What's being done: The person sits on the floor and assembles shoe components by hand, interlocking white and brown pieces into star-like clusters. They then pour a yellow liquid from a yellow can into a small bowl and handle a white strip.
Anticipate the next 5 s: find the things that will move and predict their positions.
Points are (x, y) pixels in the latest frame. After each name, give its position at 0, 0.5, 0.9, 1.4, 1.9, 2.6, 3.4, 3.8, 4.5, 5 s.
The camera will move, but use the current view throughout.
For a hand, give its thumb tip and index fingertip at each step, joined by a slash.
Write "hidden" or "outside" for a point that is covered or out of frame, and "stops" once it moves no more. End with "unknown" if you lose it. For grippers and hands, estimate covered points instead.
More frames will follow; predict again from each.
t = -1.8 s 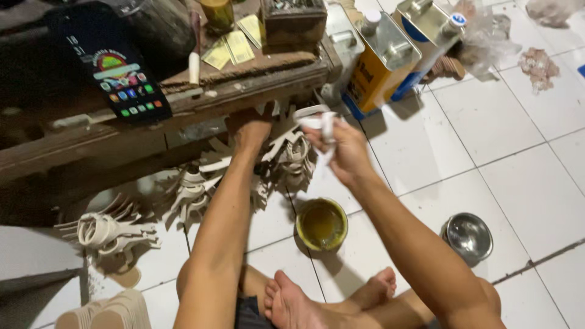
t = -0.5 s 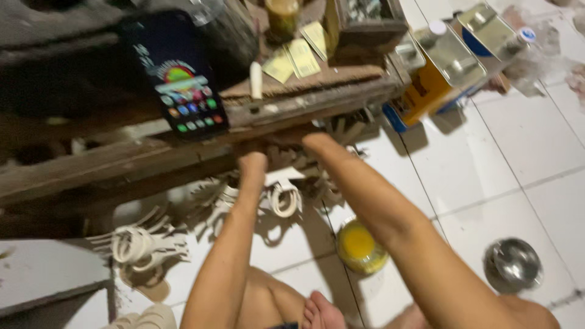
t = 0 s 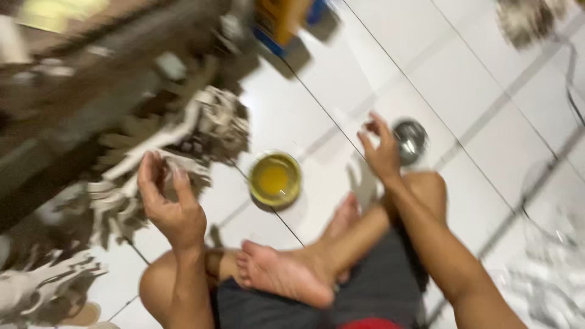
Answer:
yellow-green glue bowl: (275, 180) (274, 169) (362, 142) (362, 142) (362, 142) (362, 142) (362, 142) (362, 142) (362, 142) (379, 179)
small steel bowl: (407, 142) (406, 138) (463, 207) (466, 210) (466, 210) (466, 210) (466, 210) (461, 207) (454, 262) (454, 262)
yellow Win Bond glue can: (279, 20) (279, 20) (279, 20) (279, 20) (279, 20) (279, 20) (279, 20) (279, 20) outside (316, 90)
white can cap: outside outside outside outside outside outside outside outside outside (305, 51)
left hand: (183, 177)/(154, 161) (254, 174)/(246, 167) (326, 154)/(316, 142) (337, 235)/(326, 212) (327, 213)/(322, 200) (335, 247)/(333, 236) (369, 124)/(380, 110) (324, 101)/(324, 89) outside (346, 117)/(354, 84)
right hand: (356, 135)/(368, 115) (417, 144)/(416, 144) (465, 222)/(466, 221) (439, 215)/(467, 213) (300, 197)/(245, 188) (456, 200)/(475, 202) (494, 265)/(511, 255) (432, 210)/(452, 205) (391, 217)/(400, 208) (380, 195)/(389, 191)

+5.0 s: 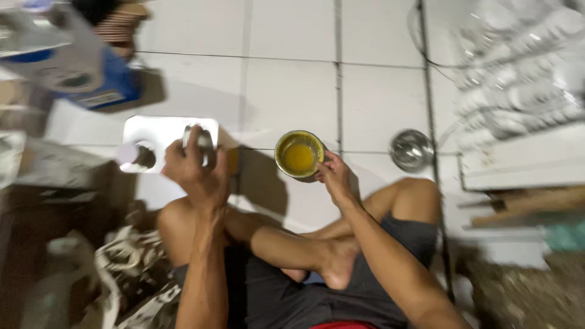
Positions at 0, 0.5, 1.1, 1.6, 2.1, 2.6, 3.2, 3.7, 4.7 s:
yellow-green glue bowl: (299, 154) (317, 160) stops
small steel bowl: (411, 150) (413, 151) (453, 114) outside outside stops
yellow Win Bond glue can: (178, 155) (183, 153) (216, 141) (229, 137) (199, 134) (334, 133) (415, 157) (473, 165) (413, 114)
white can cap: (126, 154) (138, 154) hidden hidden hidden (287, 126) (356, 128) (321, 178) (240, 153)
left hand: (220, 151)/(194, 129) (217, 160)/(198, 143) (214, 125)/(196, 105) (231, 122)/(216, 102) (231, 143)/(215, 122) (369, 187)/(366, 151) (328, 125)/(323, 105) (322, 164)/(321, 173) (245, 149)/(244, 145)
right hand: (316, 160)/(321, 147) (423, 152)/(442, 148) (463, 135)/(461, 130) outside (496, 82)/(500, 67) (326, 176)/(385, 135) (406, 207)/(493, 176) (453, 203)/(508, 168) (392, 179)/(357, 194)

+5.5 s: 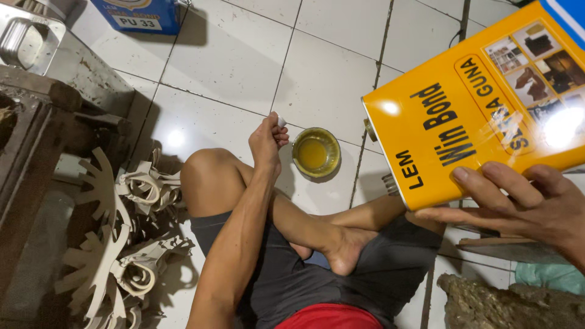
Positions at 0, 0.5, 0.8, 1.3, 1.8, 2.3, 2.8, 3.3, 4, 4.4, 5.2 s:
yellow Win Bond glue can: (480, 105) (480, 108) (478, 106) (490, 87) (485, 92) (483, 88) (429, 95) (370, 65) (371, 87) (403, 88) (430, 100)
white can cap: (279, 122) (280, 121) (282, 120) (285, 121) (287, 120) (288, 115) (356, 71) (322, 86) (280, 105) (265, 120) (267, 124)
left hand: (272, 114)/(281, 124) (273, 114)/(282, 127) (273, 113)/(286, 127) (276, 112)/(288, 127) (278, 111)/(291, 126) (279, 109)/(293, 119) (354, 59)/(374, 78) (304, 53)/(335, 64) (265, 98)/(294, 104) (247, 110)/(273, 121) (251, 108)/(271, 126)
right hand: (459, 220)/(425, 213) (463, 236)/(427, 214) (465, 205)/(433, 209) (487, 165)/(445, 190) (483, 165)/(442, 186) (487, 160)/(444, 186) (429, 158)/(391, 195) (404, 162)/(405, 135) (379, 150)/(416, 117) (397, 150)/(437, 124) (431, 146)/(478, 126)

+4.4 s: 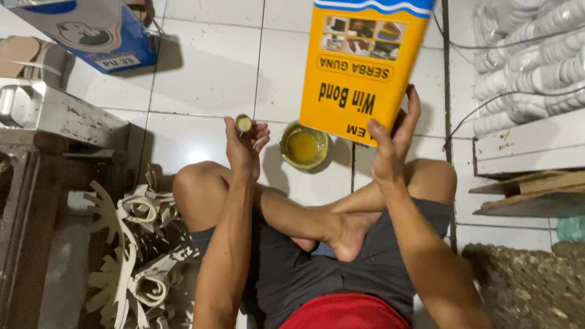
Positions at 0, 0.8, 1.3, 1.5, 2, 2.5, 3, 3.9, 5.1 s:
yellow Win Bond glue can: (364, 59) (386, 65) (381, 66) (370, 76) (360, 76) (354, 82) (352, 89) (340, 91) (347, 98)
white can cap: (244, 123) (247, 127) (244, 112) (260, 80) (267, 85) (262, 94) (261, 98) (255, 106) (249, 122)
left hand: (224, 118)/(253, 123) (228, 116)/(252, 128) (225, 109)/(258, 109) (235, 79)/(275, 64) (242, 81)/(294, 65) (236, 90)/(291, 78) (234, 94)/(289, 83) (230, 101)/(270, 99) (229, 120)/(256, 118)
right hand: (372, 124)/(410, 87) (396, 112)/(444, 79) (408, 101)/(443, 69) (401, 100)/(439, 66) (375, 123)/(431, 81) (365, 134)/(419, 91) (363, 141)/(421, 97) (348, 153)/(403, 108) (363, 153)/(411, 113)

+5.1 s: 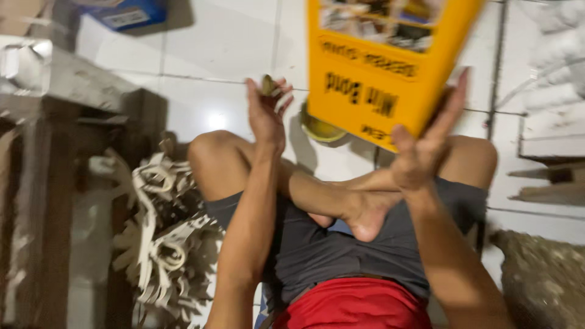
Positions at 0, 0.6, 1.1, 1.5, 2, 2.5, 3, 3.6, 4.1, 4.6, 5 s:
yellow Win Bond glue can: (384, 59) (413, 47) (419, 46) (421, 51) (425, 50) (434, 48) (442, 49) (447, 43) (411, 50) (403, 48) (403, 52)
white can cap: (268, 87) (272, 92) (279, 93) (280, 97) (278, 96) (275, 100) (276, 103) (259, 75) (303, 46) (232, 50) (304, 75)
left hand: (246, 84)/(276, 81) (260, 88)/(273, 93) (270, 96)/(271, 83) (272, 94)/(272, 87) (263, 85)/(280, 95) (258, 87)/(278, 96) (260, 88)/(283, 98) (234, 68)/(262, 73) (273, 39)/(312, 39) (213, 54)/(224, 29) (283, 63)/(311, 66)
right hand: (398, 128)/(462, 80) (416, 117)/(495, 72) (412, 129)/(484, 88) (412, 133)/(484, 94) (410, 134)/(484, 95) (412, 139)/(488, 98) (420, 143)/(483, 108) (426, 141)/(494, 98) (402, 135)/(462, 96) (398, 140)/(459, 97) (397, 141)/(452, 100)

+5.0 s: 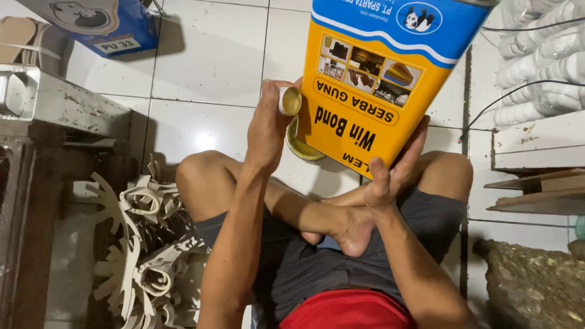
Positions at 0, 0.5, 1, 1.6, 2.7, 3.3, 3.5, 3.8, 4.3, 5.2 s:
yellow Win Bond glue can: (377, 80) (373, 84) (376, 87) (367, 88) (372, 93) (372, 94) (371, 94) (375, 91) (368, 90) (393, 73)
white can cap: (289, 101) (293, 111) (303, 120) (304, 123) (224, 88) (281, 117) (296, 130) (289, 114) (292, 125) (260, 116)
left hand: (268, 90)/(294, 93) (240, 95)/(256, 66) (280, 107)/(311, 106) (276, 111)/(307, 105) (207, 92)/(221, 69) (255, 104)/(288, 101) (264, 99)/(298, 97) (266, 92)/(302, 82) (276, 102)/(304, 123) (242, 107)/(265, 113)
right hand: (377, 160)/(423, 122) (377, 163)/(427, 125) (374, 164)/(423, 126) (366, 168)/(417, 128) (368, 168)/(419, 128) (369, 164)/(419, 129) (368, 165)/(418, 129) (374, 163)/(422, 128) (375, 155)/(414, 121) (384, 139)/(422, 101)

